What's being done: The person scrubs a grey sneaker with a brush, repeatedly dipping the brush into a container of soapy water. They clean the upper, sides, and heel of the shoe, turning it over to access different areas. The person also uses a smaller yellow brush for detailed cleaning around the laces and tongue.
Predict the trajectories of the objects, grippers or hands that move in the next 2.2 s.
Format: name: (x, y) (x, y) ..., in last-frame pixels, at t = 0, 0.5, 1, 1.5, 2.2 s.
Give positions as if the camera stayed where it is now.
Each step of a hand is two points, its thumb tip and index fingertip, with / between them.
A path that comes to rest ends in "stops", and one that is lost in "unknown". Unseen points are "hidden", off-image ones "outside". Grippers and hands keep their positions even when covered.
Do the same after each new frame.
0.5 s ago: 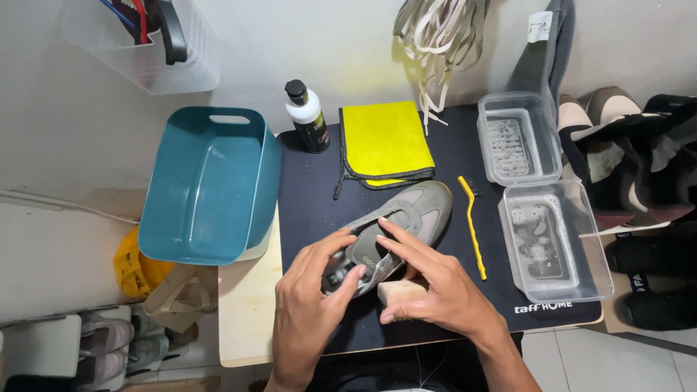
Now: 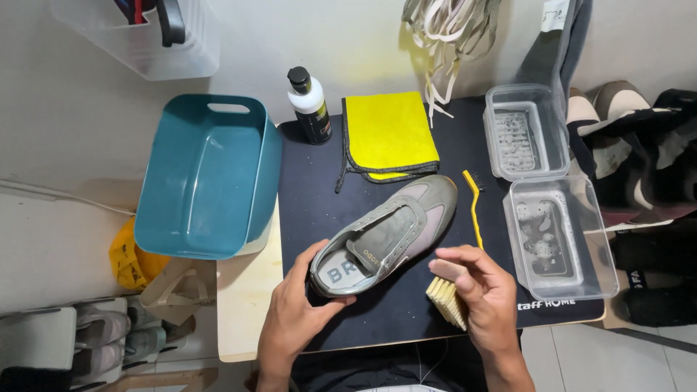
grey sneaker: (383, 240) (371, 226) (365, 219) stops
wooden scrub brush: (449, 294) (538, 276) (560, 231) (552, 225) (550, 222)
left hand: (353, 300)/(323, 239) (327, 264)/(317, 238) (355, 264)/(322, 235) stops
right hand: (462, 277)/(443, 254) (566, 276)/(548, 228) (554, 229)/(581, 201) (542, 226)/(561, 201) (542, 223)/(566, 198)

